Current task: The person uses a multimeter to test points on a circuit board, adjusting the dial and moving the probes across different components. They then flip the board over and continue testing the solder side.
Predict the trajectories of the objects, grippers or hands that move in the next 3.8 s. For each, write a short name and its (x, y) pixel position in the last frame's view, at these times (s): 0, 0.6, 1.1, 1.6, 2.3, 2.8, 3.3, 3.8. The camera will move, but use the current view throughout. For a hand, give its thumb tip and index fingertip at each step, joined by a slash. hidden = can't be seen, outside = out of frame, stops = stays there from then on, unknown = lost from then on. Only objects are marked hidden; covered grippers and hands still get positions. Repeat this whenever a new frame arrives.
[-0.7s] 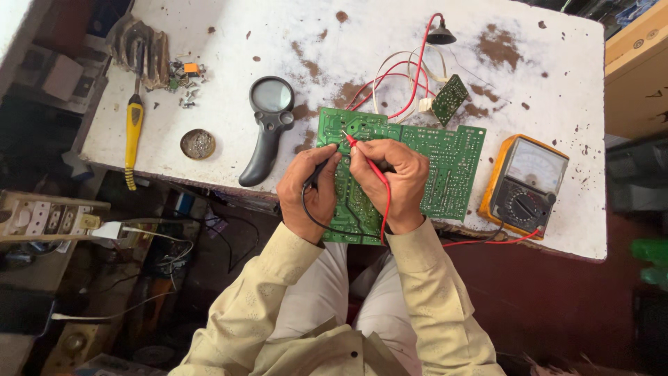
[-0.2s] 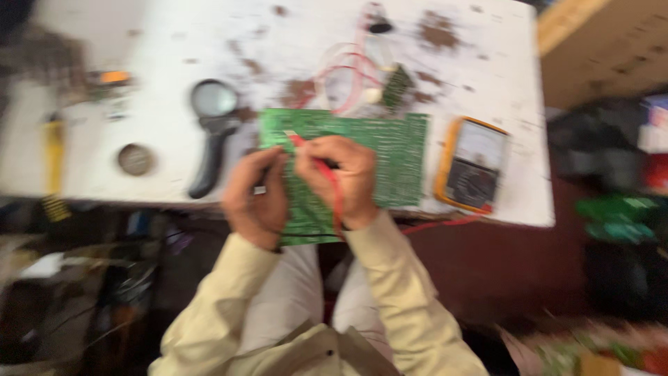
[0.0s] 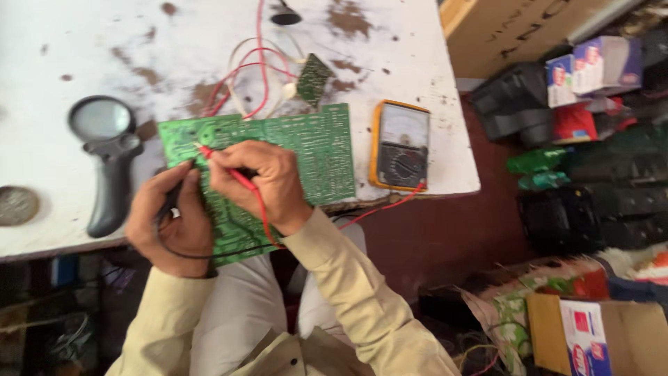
red multimeter probe: (230, 170) (229, 169) (230, 168) (231, 164) (239, 160) (344, 274) (385, 266) (418, 245)
black multimeter probe: (174, 192) (175, 190) (178, 194) (180, 189) (184, 196) (340, 288) (376, 256) (387, 241)
left hand: (193, 171)/(189, 170) (193, 170)/(186, 172) (194, 173)/(187, 165) (195, 169)/(187, 163) (200, 178)/(189, 169) (335, 308)/(326, 290) outside (288, 306)/(290, 294)
right hand: (214, 166)/(223, 161) (213, 166)/(221, 162) (215, 162)/(224, 161) (216, 158)/(221, 155) (227, 159)/(229, 148) (336, 298)/(333, 283) (375, 260)/(376, 248) (413, 251)/(403, 239)

